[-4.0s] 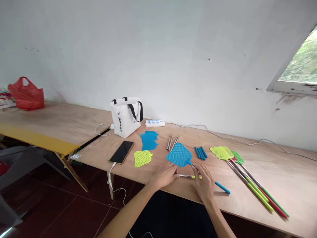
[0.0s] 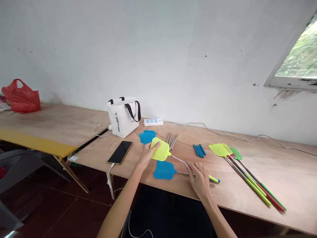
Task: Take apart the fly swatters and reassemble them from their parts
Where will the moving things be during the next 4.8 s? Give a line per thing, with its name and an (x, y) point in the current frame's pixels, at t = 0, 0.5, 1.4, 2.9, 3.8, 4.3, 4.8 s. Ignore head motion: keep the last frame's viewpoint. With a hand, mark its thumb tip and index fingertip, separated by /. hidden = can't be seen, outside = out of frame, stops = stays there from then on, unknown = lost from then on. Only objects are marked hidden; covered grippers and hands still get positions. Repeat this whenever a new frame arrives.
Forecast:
blue fly swatter: (178, 172) (178, 172) (178, 172) (178, 172) (178, 172) (180, 174) (175, 165)
yellow-green swatter head: (160, 149) (162, 151) (163, 152) (165, 161) (170, 163) (164, 161) (156, 156)
telescopic metal rod with yellow-green grip: (189, 165) (190, 165) (190, 167) (193, 173) (196, 170) (196, 170) (188, 165)
left hand: (162, 142)/(161, 146) (164, 143)/(163, 146) (166, 145)/(164, 148) (171, 151)/(169, 155) (173, 160)/(174, 158) (184, 177)/(186, 172) (174, 164)/(173, 165)
right hand: (188, 167)/(185, 162) (188, 166)/(186, 164) (187, 168)/(184, 162) (186, 170)/(182, 170) (189, 170)/(180, 164) (188, 169)/(182, 165) (187, 168)/(183, 165)

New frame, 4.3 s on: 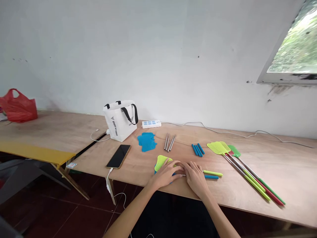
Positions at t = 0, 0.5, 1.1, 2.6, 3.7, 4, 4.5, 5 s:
blue fly swatter: (179, 175) (174, 166) (173, 165) (168, 164) stops
yellow-green swatter head: (162, 163) (154, 158) (151, 156) (158, 158) (154, 156) stops
telescopic metal rod with yellow-green grip: (195, 170) (186, 165) (185, 162) stops
left hand: (183, 177)/(185, 172) (173, 164)/(172, 166) (173, 164)/(170, 162) (161, 158)/(160, 155) (183, 172)/(180, 175) (182, 172)/(177, 177) stops
right hand: (187, 169)/(181, 165) (186, 168)/(182, 165) (188, 167)/(188, 162) (187, 168)/(187, 162) (187, 168)/(185, 166) (185, 172)/(187, 179) (185, 172)/(187, 179) (190, 173)/(183, 171)

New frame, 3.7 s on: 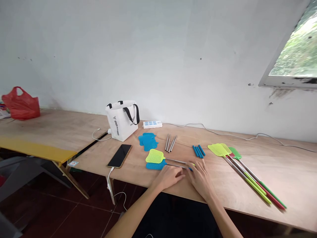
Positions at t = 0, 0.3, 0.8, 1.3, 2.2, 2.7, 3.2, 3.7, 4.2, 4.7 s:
yellow-green swatter head: (155, 157) (155, 157) (155, 157) (155, 157) (154, 158) (155, 151) (158, 140) (124, 134) (98, 133) (94, 130)
telescopic metal rod with yellow-green grip: (184, 163) (184, 163) (184, 163) (184, 163) (185, 165) (186, 163) (183, 169) (174, 158) (167, 156) (165, 154)
left hand: (184, 173)/(181, 176) (183, 173)/(178, 178) (183, 174)/(178, 178) (182, 174)/(178, 178) (182, 174)/(179, 178) (179, 160)/(178, 170) (173, 154)/(178, 163) (141, 137)/(144, 145) (115, 133)/(119, 137) (118, 134)/(126, 140)
right hand: (188, 169)/(186, 166) (185, 173)/(188, 180) (186, 172)/(187, 179) (191, 174)/(184, 172) (188, 168)/(187, 167) (191, 166)/(190, 166) (182, 169)/(179, 172) (197, 169)/(195, 171) (206, 169)/(205, 169) (206, 169)/(204, 171)

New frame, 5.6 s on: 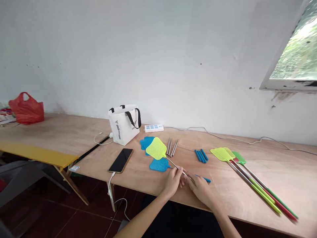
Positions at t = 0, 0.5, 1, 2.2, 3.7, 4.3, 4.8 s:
yellow-green swatter head: (157, 149) (157, 148) (158, 151) (125, 140) (154, 157) (158, 156) (160, 153)
telescopic metal rod with yellow-green grip: (186, 175) (186, 174) (186, 176) (181, 164) (185, 179) (186, 178) (188, 178)
left hand: (183, 166)/(186, 172) (186, 170)/(185, 173) (176, 159)/(181, 170) (139, 139)/(142, 146) (166, 160)/(168, 171) (174, 162)/(177, 167) (176, 162)/(184, 167)
right hand: (186, 176)/(181, 176) (186, 176)/(183, 178) (185, 177)/(182, 178) (210, 179)/(217, 189) (181, 176)/(178, 179) (182, 175)/(180, 177) (183, 174)/(181, 176)

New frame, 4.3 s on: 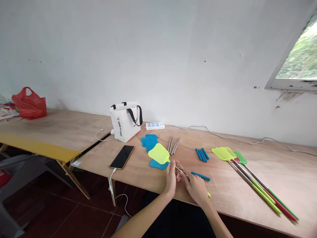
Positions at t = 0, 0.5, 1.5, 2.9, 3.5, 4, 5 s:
blue fly swatter: (166, 166) (166, 166) (166, 166) (166, 166) (173, 166) (173, 166) (164, 149)
yellow-green swatter head: (159, 154) (159, 151) (134, 140) (169, 151) (165, 158) stops
telescopic metal rod with yellow-green grip: (187, 176) (187, 176) (180, 166) (195, 165) (191, 168) stops
left hand: (175, 160)/(178, 165) (177, 160)/(184, 166) (151, 145)/(158, 152) (191, 171)/(195, 177) (197, 185)/(198, 190) (195, 178)/(198, 182) (163, 145)/(165, 153)
right hand: (182, 173)/(180, 174) (183, 172)/(182, 174) (191, 172)/(195, 182) (198, 168)/(196, 169) (191, 172)/(189, 173) (192, 171)/(190, 171) (188, 171)/(188, 178)

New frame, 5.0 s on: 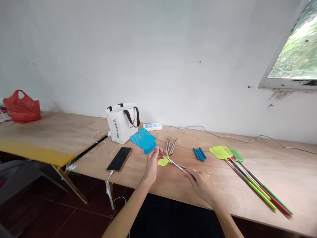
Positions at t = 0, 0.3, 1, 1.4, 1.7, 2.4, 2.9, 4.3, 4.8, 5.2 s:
blue fly swatter: (159, 151) (160, 150) (163, 144) (164, 145) (159, 148) (147, 147) (153, 150) (171, 156) stops
left hand: (160, 146)/(163, 154) (162, 146)/(165, 154) (185, 163)/(184, 166) (177, 156)/(179, 159) (161, 144)/(164, 149) (148, 142)/(152, 150) (134, 136)/(137, 141) (183, 161)/(187, 165) (176, 155)/(182, 161) (177, 156)/(182, 165)
right hand: (186, 171)/(186, 179) (183, 173)/(183, 181) (184, 171)/(183, 175) (185, 171)/(186, 178) (183, 172)/(186, 181) (186, 178)/(191, 189) (206, 177)/(213, 188) (184, 170)/(186, 181) (185, 169)/(183, 179) (184, 170)/(185, 181)

